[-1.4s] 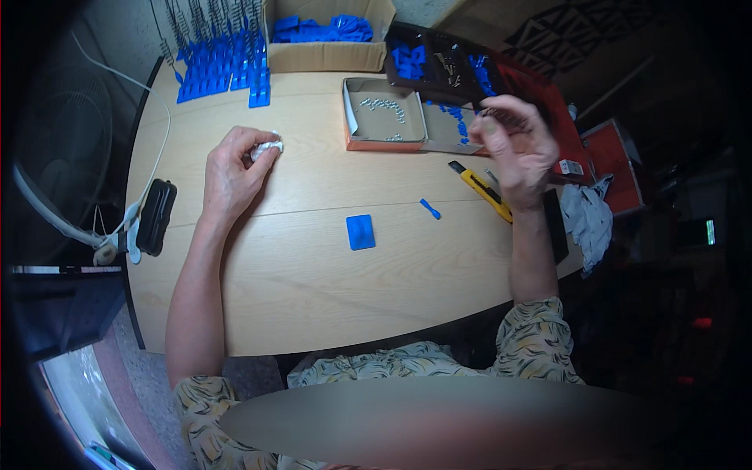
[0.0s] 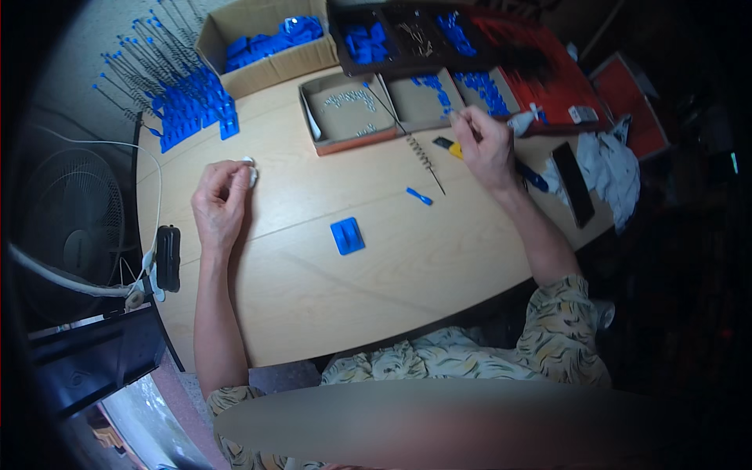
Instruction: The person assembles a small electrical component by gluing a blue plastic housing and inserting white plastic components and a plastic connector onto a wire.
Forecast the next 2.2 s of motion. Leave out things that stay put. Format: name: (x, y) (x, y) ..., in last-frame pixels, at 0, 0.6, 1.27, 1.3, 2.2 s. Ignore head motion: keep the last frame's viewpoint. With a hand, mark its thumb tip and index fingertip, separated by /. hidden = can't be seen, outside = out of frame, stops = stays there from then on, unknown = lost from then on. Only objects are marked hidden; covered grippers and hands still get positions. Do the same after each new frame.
crumpled white tissue: (250, 173) (242, 164) (228, 177) stops
small slim blue plastic connector: (419, 196) (419, 196) (413, 204) (410, 206) (391, 209)
left hand: (245, 171)/(247, 164) (235, 166)/(237, 168) (354, 255)/(344, 223) (352, 253)/(343, 223) (365, 241)/(352, 207)
right hand: (455, 118)/(460, 125) (448, 125)/(452, 124) (416, 210)/(426, 202) (415, 211)/(425, 204) (398, 220)/(397, 207)

